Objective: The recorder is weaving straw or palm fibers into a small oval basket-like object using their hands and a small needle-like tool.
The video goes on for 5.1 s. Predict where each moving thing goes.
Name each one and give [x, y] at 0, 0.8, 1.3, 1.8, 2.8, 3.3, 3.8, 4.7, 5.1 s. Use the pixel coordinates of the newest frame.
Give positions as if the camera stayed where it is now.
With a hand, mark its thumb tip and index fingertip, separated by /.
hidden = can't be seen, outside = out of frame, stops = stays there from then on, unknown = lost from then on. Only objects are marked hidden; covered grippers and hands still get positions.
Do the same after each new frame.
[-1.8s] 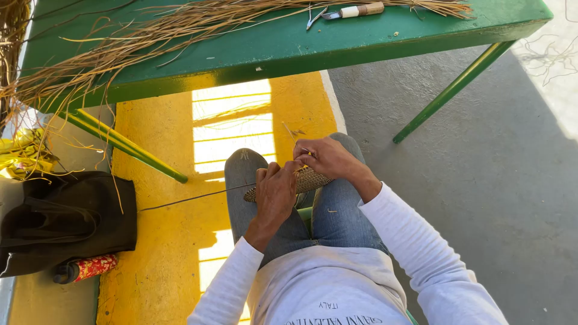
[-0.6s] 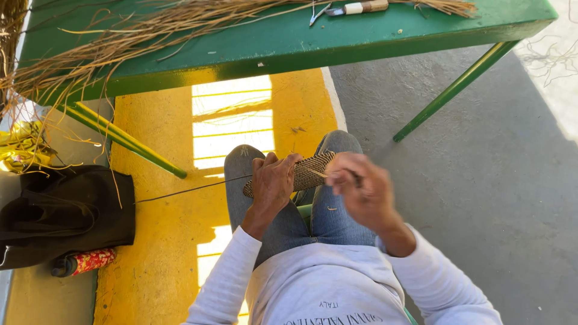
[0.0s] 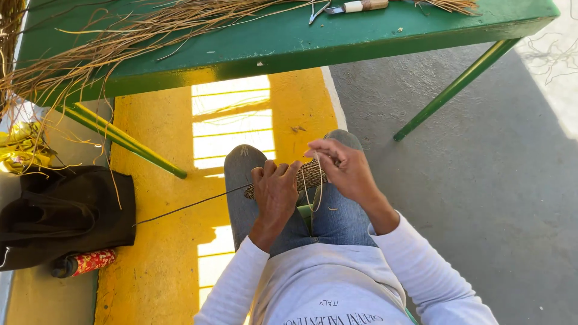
pale straw weaving strand: [319, 176] [317, 177] [309, 177] [305, 141] [297, 150] [310, 173] [323, 174] [314, 179] [311, 178]
left hand: [297, 173]/[298, 162] [295, 179]/[294, 169] [296, 178]/[294, 170] [294, 174]/[297, 162] [293, 168]/[295, 159] [295, 167]/[297, 157] [291, 174]/[290, 163] [293, 185]/[291, 177] [294, 183]/[291, 176]
right hand: [320, 153]/[312, 147] [300, 163]/[301, 161] [302, 165]/[302, 165] [305, 167]/[305, 163] [298, 172]/[298, 163] [325, 166]/[321, 173] [333, 153]/[325, 146] [303, 164]/[302, 161] [301, 167]/[304, 172]

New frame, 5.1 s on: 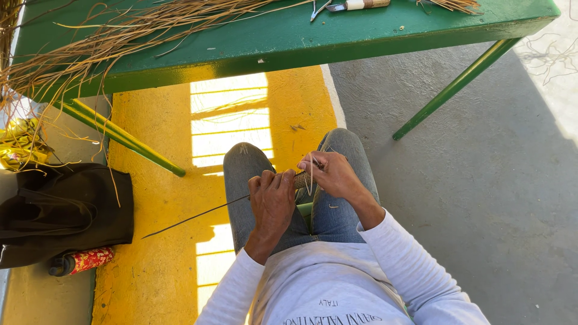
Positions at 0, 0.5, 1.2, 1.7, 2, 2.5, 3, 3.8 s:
oval woven straw piece: [301, 181] [298, 172] [301, 168] [300, 175] [298, 182] [297, 182] [298, 181] [292, 174]
pale straw weaving strand: [312, 175] [304, 150] [304, 170] [307, 191] [311, 182] [322, 182] [316, 178] [297, 136]
blue-handled needle tool: hidden hidden hidden [361, 197] [353, 199] [343, 201] [335, 203] hidden
left hand: [295, 180]/[291, 173] [289, 170]/[294, 159] [293, 163]/[289, 163] [292, 175]/[289, 165] [292, 185]/[288, 178] [292, 186]/[288, 179] [293, 186]/[289, 178] [286, 165]/[284, 161]
right hand: [302, 164]/[304, 169] [301, 184]/[298, 173] [319, 173]/[316, 168] [352, 158]/[349, 152] [312, 166]/[308, 160] [305, 167]/[303, 164] [300, 170]/[298, 175] [293, 166]/[294, 160]

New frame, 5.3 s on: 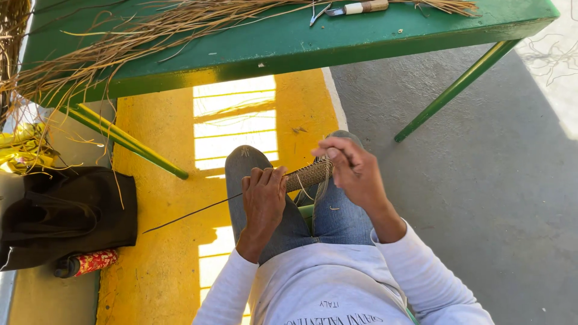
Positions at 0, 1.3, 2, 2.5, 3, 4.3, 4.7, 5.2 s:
pale straw weaving strand: [325, 179] [313, 171] [296, 146] [295, 157] [294, 169] [315, 171] [313, 175] [307, 161]
left hand: [289, 179]/[284, 170] [288, 179]/[284, 174] [287, 175]/[288, 166] [286, 174]/[291, 162] [285, 168]/[289, 159] [283, 179]/[283, 168] [284, 180]/[284, 169] [282, 175]/[287, 164]
right hand: [331, 151]/[323, 143] [297, 167]/[294, 172] [296, 164]/[292, 161] [298, 152]/[298, 144] [302, 167]/[298, 167] [297, 160]/[295, 158] [294, 166]/[291, 165] [305, 163]/[304, 149]

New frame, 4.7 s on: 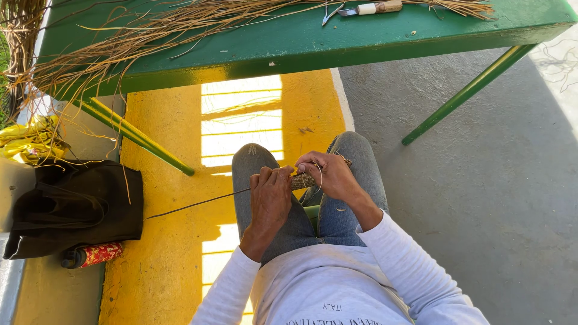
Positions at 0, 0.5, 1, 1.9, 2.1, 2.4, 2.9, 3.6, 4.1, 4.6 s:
pale straw weaving strand: [321, 176] [315, 161] [315, 167] [315, 178] [306, 173] [313, 172] [309, 179] [317, 202] [311, 170] [293, 154]
left hand: [292, 179]/[291, 169] [290, 175]/[295, 163] [290, 167]/[289, 164] [291, 178]/[294, 164] [288, 178]/[290, 166] [289, 178]/[287, 167] [290, 179]/[287, 174] [294, 208]/[286, 206] [291, 178]/[289, 171] [292, 183]/[295, 174]
right hand: [302, 166]/[299, 165] [313, 164]/[312, 149] [298, 178]/[298, 172] [320, 153]/[314, 146] [300, 159]/[296, 152] [300, 160]/[299, 155] [296, 169]/[296, 170] [311, 192]/[309, 186] [302, 187]/[304, 172] [297, 164]/[298, 161]

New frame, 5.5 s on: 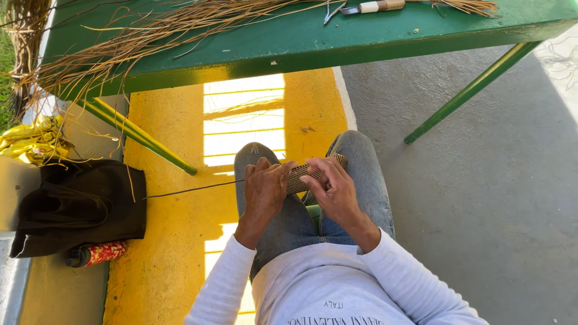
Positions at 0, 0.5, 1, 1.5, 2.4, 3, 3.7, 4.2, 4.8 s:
pale straw weaving strand: [306, 166] [313, 175] [307, 173] [310, 175] [306, 180] [306, 182] [305, 184] [301, 175] [305, 175]
left hand: [290, 173]/[294, 163] [292, 177]/[293, 166] [292, 180]/[292, 169] [288, 183]/[289, 172] [291, 183]/[290, 175] [282, 172]/[286, 163] [286, 171]/[282, 171] [282, 177]/[282, 164] [285, 183]/[284, 170]
right hand: [306, 176]/[311, 171] [332, 168]/[328, 161] [311, 160]/[306, 147] [296, 164]/[296, 159] [294, 173]/[292, 172] [291, 173]/[291, 166] [326, 201]/[322, 197] [299, 161]/[294, 158] [292, 167]/[291, 167]

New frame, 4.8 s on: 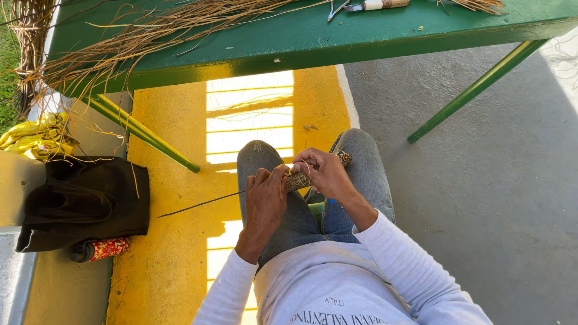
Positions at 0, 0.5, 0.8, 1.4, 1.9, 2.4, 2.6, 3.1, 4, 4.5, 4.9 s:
pale straw weaving strand: [308, 173] [310, 173] [310, 172] [307, 171] [306, 168] [291, 151] [292, 149] [291, 177] [300, 192] [319, 209] [320, 213]
blue-handled needle tool: hidden [333, 201] [331, 201] [333, 200] hidden hidden hidden [303, 194] hidden hidden hidden
left hand: [288, 181]/[287, 168] [291, 182]/[288, 175] [291, 182]/[288, 176] [292, 182]/[289, 176] [289, 178]/[288, 172] [284, 166]/[283, 165] [285, 168]/[284, 165] [287, 167]/[284, 168] [290, 176]/[285, 177] [289, 202]/[284, 194] [275, 207]/[260, 206]
right hand: [295, 165]/[294, 164] [294, 169]/[294, 175] [294, 167]/[294, 174] [294, 169]/[296, 175] [296, 169]/[294, 172] [295, 179]/[304, 168] [295, 174]/[298, 165] [295, 190]/[298, 184] [314, 218]/[313, 212] [311, 193]/[310, 181] [311, 192]/[311, 184]

